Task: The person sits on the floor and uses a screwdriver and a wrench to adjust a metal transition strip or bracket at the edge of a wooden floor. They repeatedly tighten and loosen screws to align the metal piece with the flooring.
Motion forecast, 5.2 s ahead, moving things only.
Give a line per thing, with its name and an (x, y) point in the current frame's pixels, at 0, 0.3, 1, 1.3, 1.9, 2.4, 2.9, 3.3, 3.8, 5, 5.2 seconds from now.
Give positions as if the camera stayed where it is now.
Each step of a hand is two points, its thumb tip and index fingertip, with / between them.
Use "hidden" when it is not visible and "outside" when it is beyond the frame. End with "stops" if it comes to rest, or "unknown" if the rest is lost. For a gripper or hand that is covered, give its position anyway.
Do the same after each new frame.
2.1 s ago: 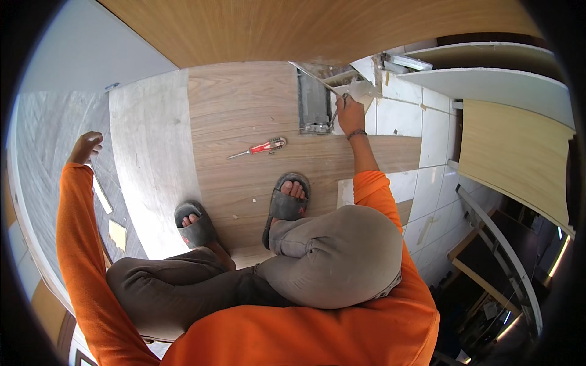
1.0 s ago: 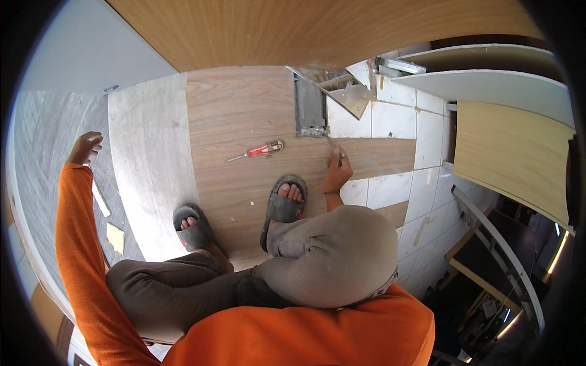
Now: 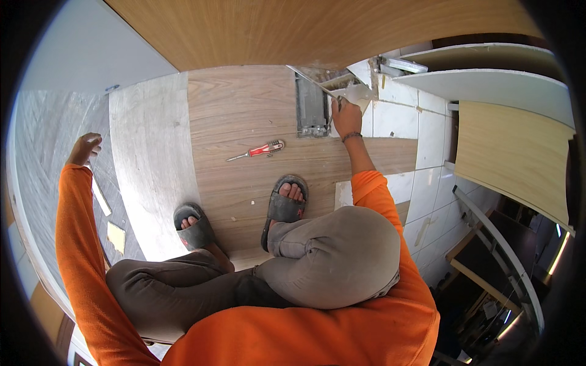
small metal wrench: (332, 115) (332, 117) (338, 138) (341, 132) (317, 148) (313, 137) (309, 110) (321, 140) (315, 141) (322, 136) (317, 140)
right hand: (333, 100)/(339, 106) (333, 103)/(340, 110) (340, 136)/(338, 138) (352, 136)/(346, 133) (312, 143)/(310, 142) (306, 133)/(306, 136) (317, 96)/(318, 104) (317, 136)/(315, 135) (312, 137)/(310, 136) (318, 132)/(315, 134) (313, 138)/(312, 136)

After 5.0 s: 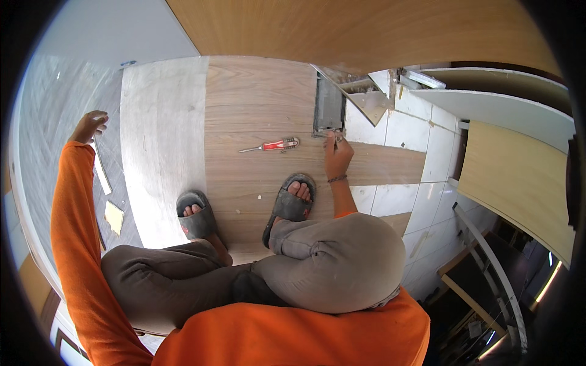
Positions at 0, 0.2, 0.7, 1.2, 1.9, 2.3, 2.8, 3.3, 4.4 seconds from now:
small metal wrench: (336, 138) (331, 142) (320, 123) (335, 133) (329, 138) (319, 122) (334, 140) (328, 140) (332, 128)
right hand: (332, 134)/(329, 135) (326, 139)/(326, 136) (323, 111)/(324, 116) (331, 128)/(329, 128) (325, 134)/(323, 135) (322, 112)/(324, 114) (331, 136)/(328, 135) (324, 137)/(323, 136) (330, 126)/(329, 126)

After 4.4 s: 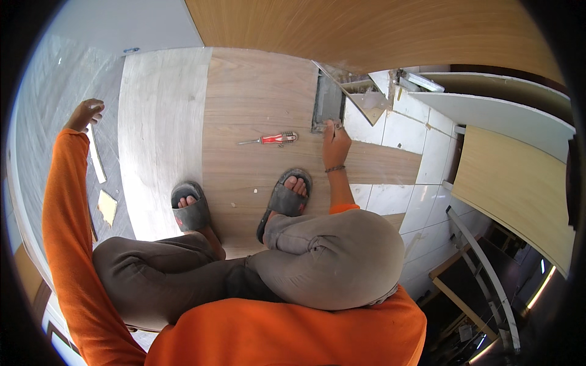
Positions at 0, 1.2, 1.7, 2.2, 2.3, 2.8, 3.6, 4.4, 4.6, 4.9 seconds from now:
small metal wrench: (331, 125) (318, 117) (346, 135) (345, 137) (345, 136) (344, 133) (347, 133) (347, 127) stops
left hand: (101, 106)/(101, 103) (108, 97)/(108, 94) (103, 100)/(104, 98) (102, 102)/(102, 100) (102, 101)/(103, 100) (108, 98)/(108, 97) stops
right hand: (330, 123)/(328, 124) (327, 102)/(326, 105) (361, 136)/(356, 134) (351, 140)/(349, 138) (351, 137)/(348, 135) (352, 130)/(348, 132) (360, 135)/(353, 135) (356, 114)/(355, 122) (362, 115)/(359, 120) (357, 113)/(355, 118)

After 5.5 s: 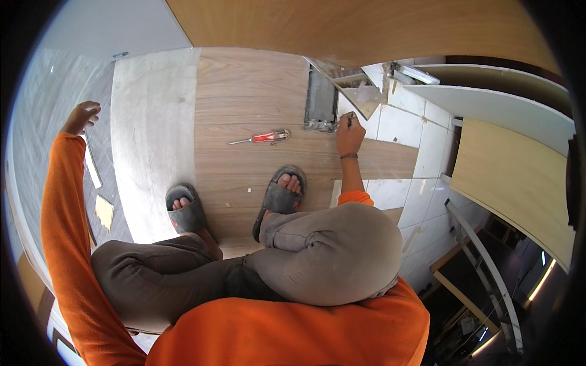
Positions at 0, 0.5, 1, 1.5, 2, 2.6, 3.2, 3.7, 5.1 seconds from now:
small metal wrench: (339, 124) (341, 134) (341, 122) (339, 112) (335, 114) (337, 129) (341, 126) (310, 113) (325, 124)
right hand: (343, 112)/(343, 117) (345, 132)/(339, 138) (351, 113)/(348, 119) (341, 98)/(343, 108) (337, 99)/(340, 109) (345, 128)/(341, 129) (353, 124)/(345, 125) (316, 98)/(314, 106) (322, 119)/(321, 126)

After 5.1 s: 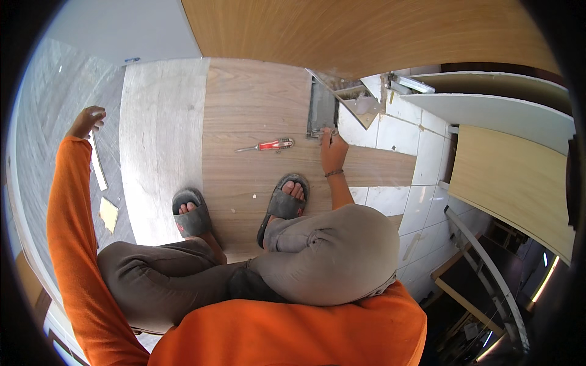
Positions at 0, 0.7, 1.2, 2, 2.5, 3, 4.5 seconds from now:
small metal wrench: (330, 135) (326, 135) (311, 124) (327, 133) (345, 136) (341, 135) (346, 136)
left hand: (103, 112)/(103, 110) (111, 110)/(110, 109) (114, 111)/(113, 110) (105, 112)/(105, 109) (109, 109)/(109, 107) (119, 103)/(118, 101) (111, 106)/(110, 104)
right hand: (326, 129)/(325, 136) (319, 131)/(320, 132) (314, 116)/(313, 118) (325, 129)/(324, 134) (352, 137)/(345, 137) (351, 131)/(347, 134) (352, 131)/(341, 139)

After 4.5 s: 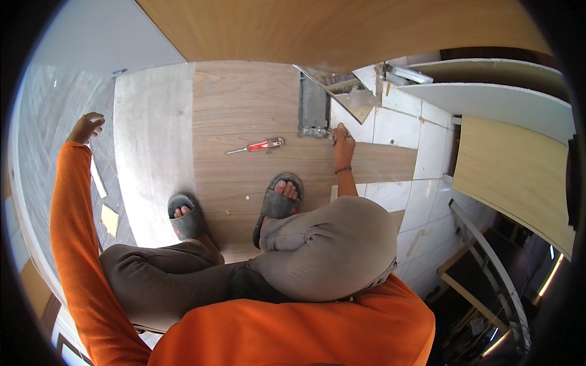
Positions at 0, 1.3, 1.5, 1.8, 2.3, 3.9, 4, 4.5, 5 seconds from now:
small metal wrench: (337, 132) (329, 118) (331, 118) (331, 125) (332, 134) (306, 130) (314, 131) stops
left hand: (101, 120)/(101, 117) (102, 120)/(103, 116) (101, 119)/(101, 115) (97, 124)/(98, 120) (102, 120)/(103, 117) (103, 130)/(103, 129) (105, 129)/(105, 127) (102, 134)/(102, 132) (106, 123)/(105, 121)
right hand: (342, 126)/(332, 135) (333, 104)/(336, 107) (333, 102)/(335, 108) (342, 101)/(337, 118) (351, 127)/(339, 134) (305, 123)/(304, 127) (304, 117)/(304, 121) (314, 124)/(311, 126) (322, 135)/(321, 135)

